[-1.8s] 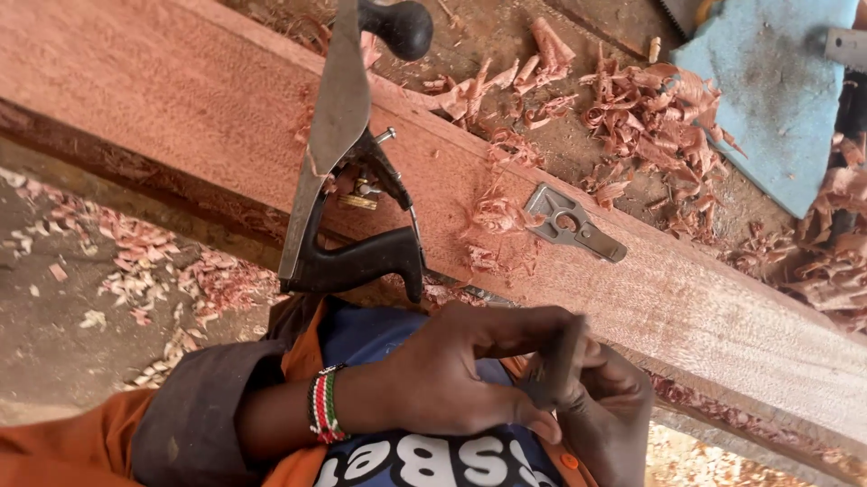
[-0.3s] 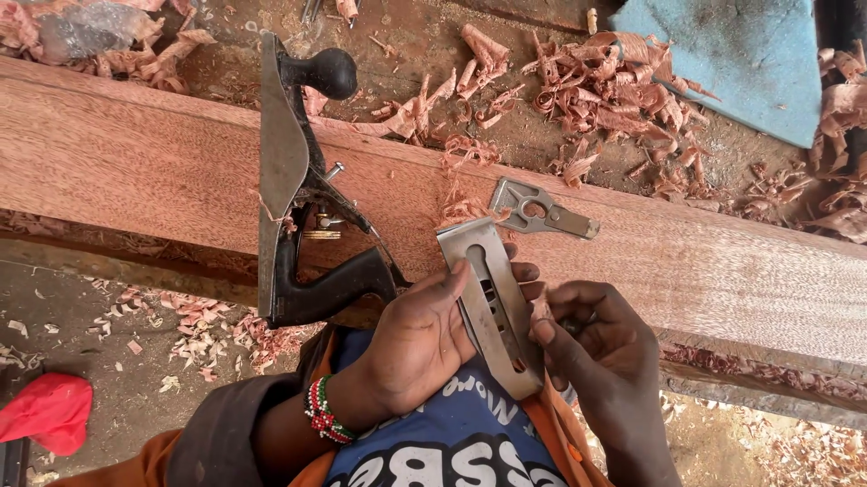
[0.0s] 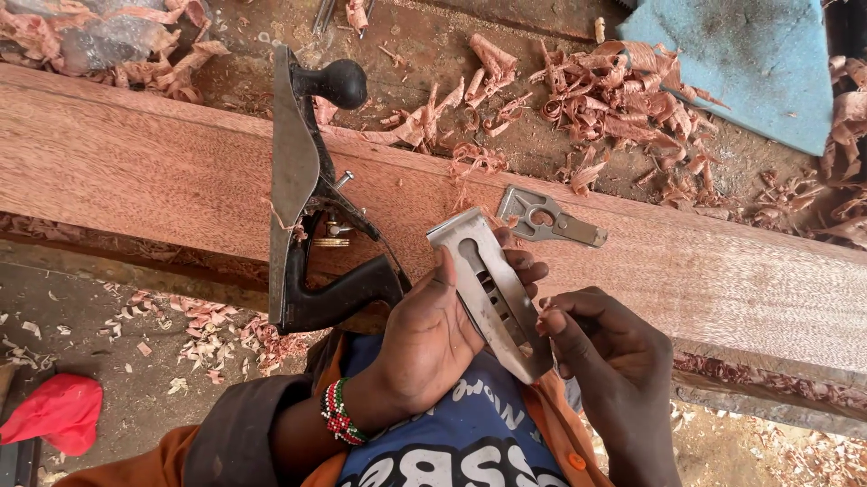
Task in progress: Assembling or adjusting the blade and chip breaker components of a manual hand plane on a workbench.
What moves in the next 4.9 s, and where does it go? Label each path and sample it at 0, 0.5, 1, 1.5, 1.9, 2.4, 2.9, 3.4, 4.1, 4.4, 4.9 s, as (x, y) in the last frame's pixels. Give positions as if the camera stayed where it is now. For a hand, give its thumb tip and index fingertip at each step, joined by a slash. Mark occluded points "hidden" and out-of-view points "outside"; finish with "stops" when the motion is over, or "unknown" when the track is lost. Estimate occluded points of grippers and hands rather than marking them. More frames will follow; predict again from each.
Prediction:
steel plane blade with chip breaker: (492, 295) (485, 300) (468, 297) (476, 297) (476, 305) (474, 312) (460, 305) (473, 305) (470, 290) (465, 291) (459, 283)
small flat wood shaving: hidden hidden hidden hidden hidden hidden hidden (507, 279) (505, 293) stops
left hand: (436, 248)/(506, 242) (495, 278)/(517, 255) (506, 287)/(502, 267) (507, 283)/(496, 270) (513, 286)/(506, 283) (514, 301)/(503, 290) (497, 287)/(489, 277) (487, 273)/(490, 255) (404, 249)/(478, 221) (401, 250)/(476, 219) (390, 242)/(470, 211)
right hand: (555, 316)/(550, 308) (531, 291)/(541, 277) (521, 308)/(527, 300) (519, 337)/(526, 329) (641, 250)/(663, 230) (523, 330)/(523, 319) (604, 267)/(621, 249) (524, 292)/(522, 290) (521, 309)/(511, 310) (519, 316)/(510, 312) (511, 306)/(505, 301)

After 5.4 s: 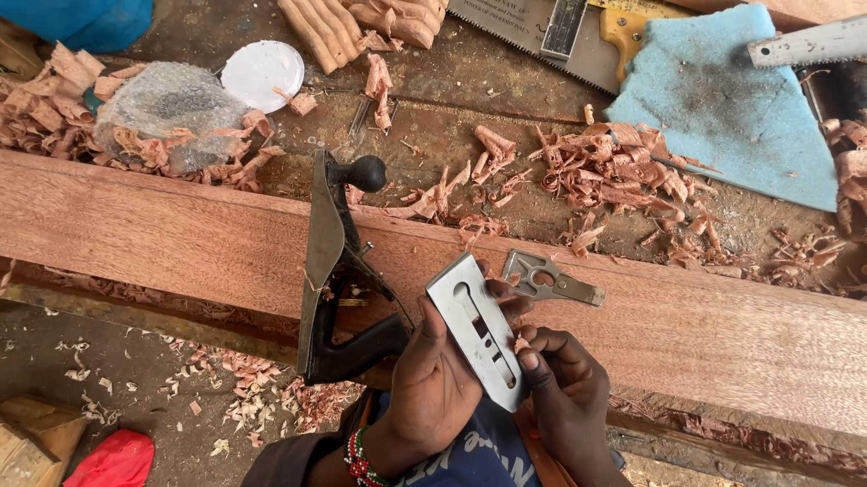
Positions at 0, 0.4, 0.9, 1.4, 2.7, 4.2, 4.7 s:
steel plane blade with chip breaker: (478, 331) (476, 334) (481, 344) (478, 347) (463, 341) (412, 344) (442, 356)
small flat wood shaving: (522, 345) (527, 339) (511, 340) (494, 341) (476, 336) (423, 337) (456, 350)
left hand: (416, 303)/(484, 271) (415, 294)/(479, 270) (417, 300)/(494, 291) (416, 299)/(487, 286) (402, 292)/(471, 279) (342, 300)/(414, 279) (383, 302)/(444, 280)
right hand: (528, 355)/(522, 347) (538, 351)/(529, 348) (508, 351)/(513, 354) (519, 351)/(516, 351) (592, 241)/(592, 229) (500, 196)/(496, 188) (528, 267)/(520, 263)

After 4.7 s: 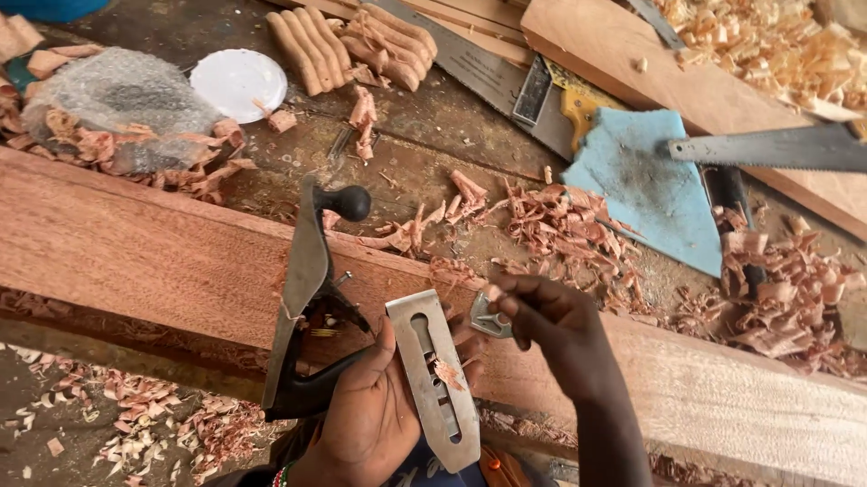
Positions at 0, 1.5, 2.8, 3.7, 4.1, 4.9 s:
steel plane blade with chip breaker: (433, 379) (487, 375) (644, 377) (634, 369) (624, 366) (633, 363)
small flat wood shaving: (447, 373) (501, 373) (653, 375) (644, 369) (632, 364) (647, 369)
small curled wood shaving: (488, 288) (637, 375) (772, 364) (738, 365) (743, 369) (730, 373)
left hand: (380, 324)/(435, 306) (439, 317)/(490, 305) (626, 363)/(609, 341) (620, 364)/(600, 339) (613, 359)/(590, 337) (611, 355)/(591, 304)
right hand: (510, 298)/(500, 294) (626, 385)/(623, 365) (706, 362)/(703, 357) (681, 373)/(675, 353) (697, 378)/(688, 365) (679, 375)/(677, 363)

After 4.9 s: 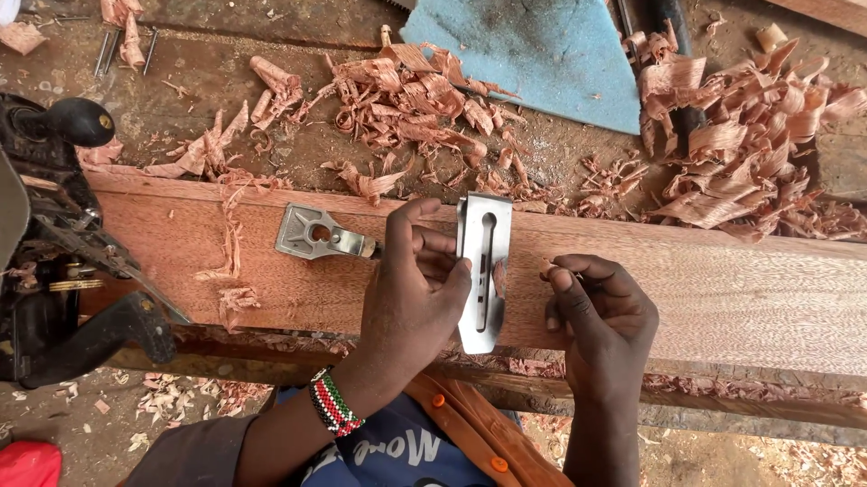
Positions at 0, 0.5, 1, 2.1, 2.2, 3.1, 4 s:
steel plane blade with chip breaker: (482, 272) (485, 271) (493, 273) (516, 256) (511, 256) (504, 267) (511, 272)
small flat wood shaving: (500, 277) (504, 277) (512, 276) hidden hidden hidden (533, 280)
small curled wood shaving: (549, 272) (582, 256) (610, 275) stops
left hand: (465, 266)/(432, 204) (469, 288)/(459, 257) (470, 206)/(468, 174) (492, 187)/(476, 203) (489, 192)/(468, 208) (477, 248)/(523, 195) (462, 258)/(530, 223)
right hand: (562, 276)/(562, 261) (582, 269)/(587, 260) (618, 290)/(637, 279) (494, 279)/(554, 254) (493, 283)/(553, 258) (503, 313)/(543, 266) (503, 316)/(551, 282)

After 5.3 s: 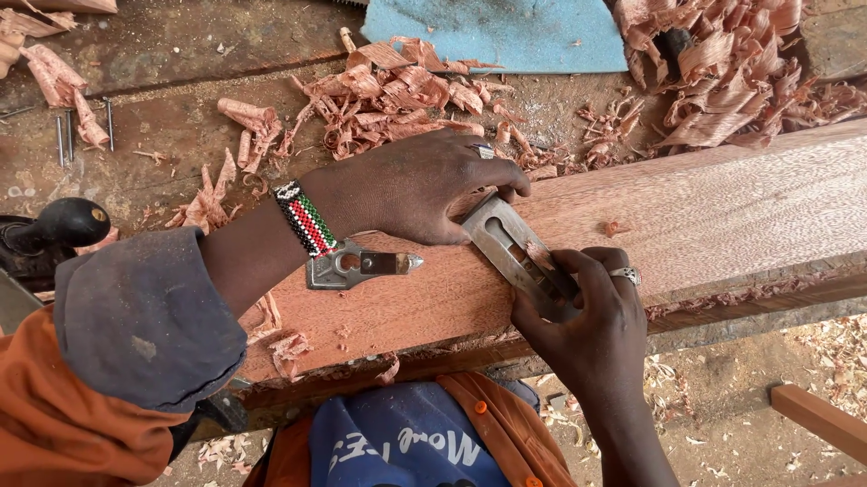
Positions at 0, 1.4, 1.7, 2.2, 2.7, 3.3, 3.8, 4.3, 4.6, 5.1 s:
steel plane blade with chip breaker: (519, 254) (509, 251) (508, 251) (516, 252) (513, 250) (513, 235) (488, 263) (433, 264) (486, 265) (505, 276)
left hand: (469, 236)/(518, 190) (466, 249)/(513, 192) (464, 246)/(513, 190) (465, 247)/(515, 187) (468, 256)/(520, 188) (424, 307)/(440, 294) (425, 271)/(467, 245) (430, 254)/(451, 239) (437, 245)/(451, 241) (473, 259)/(491, 238)
right hand: (521, 296)/(556, 258) (534, 273)/(535, 254) (534, 274)/(538, 255) (508, 294)/(545, 248) (513, 287)/(545, 242) (518, 272)/(534, 230) (516, 280)/(536, 239) unknown

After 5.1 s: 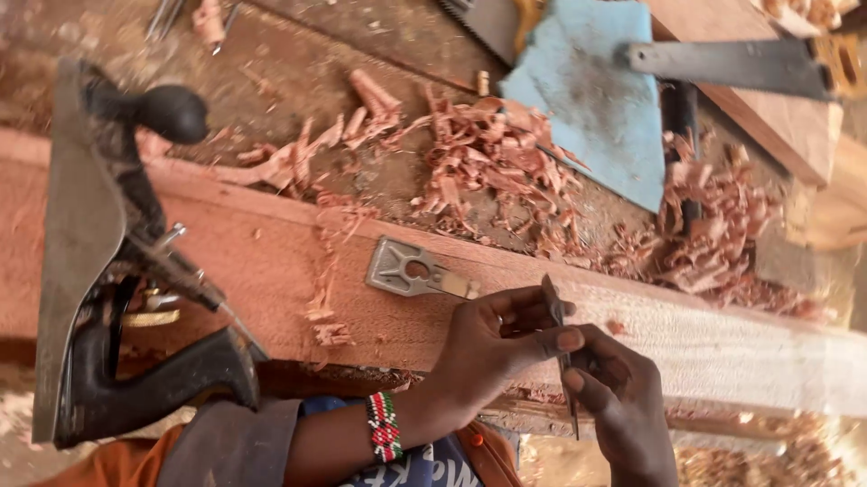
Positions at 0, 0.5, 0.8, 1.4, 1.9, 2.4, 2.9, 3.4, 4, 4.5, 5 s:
steel plane blade with chip breaker: (561, 354) (586, 352) (587, 363) (579, 374) (558, 360) (570, 362) (570, 368) (573, 369) (579, 363) (577, 362) (570, 355)
small flat wood shaving: hidden hidden hidden (604, 372) (581, 355) (588, 352) (591, 361) (595, 365) (600, 359) (599, 359) (591, 354)
left hand: (570, 339)/(568, 319) (585, 384)/(594, 330) (585, 398)/(595, 338) (569, 393)/(572, 318) (548, 376)/(550, 309) (551, 376)/(560, 302) (554, 375)/(567, 308) (559, 378)/(576, 314) (564, 368)/(580, 307) (562, 368)/(579, 309) (559, 361)/(571, 306)
right hand: (570, 372)/(560, 344) (572, 389)/(600, 346) (570, 405)/(604, 353) (675, 333)/(669, 331) (648, 388)/(632, 379) (554, 404)/(559, 400) (448, 424)/(448, 395) (431, 425)/(443, 421) (503, 415)/(501, 399) (559, 394)/(571, 400) (560, 396)/(567, 398)

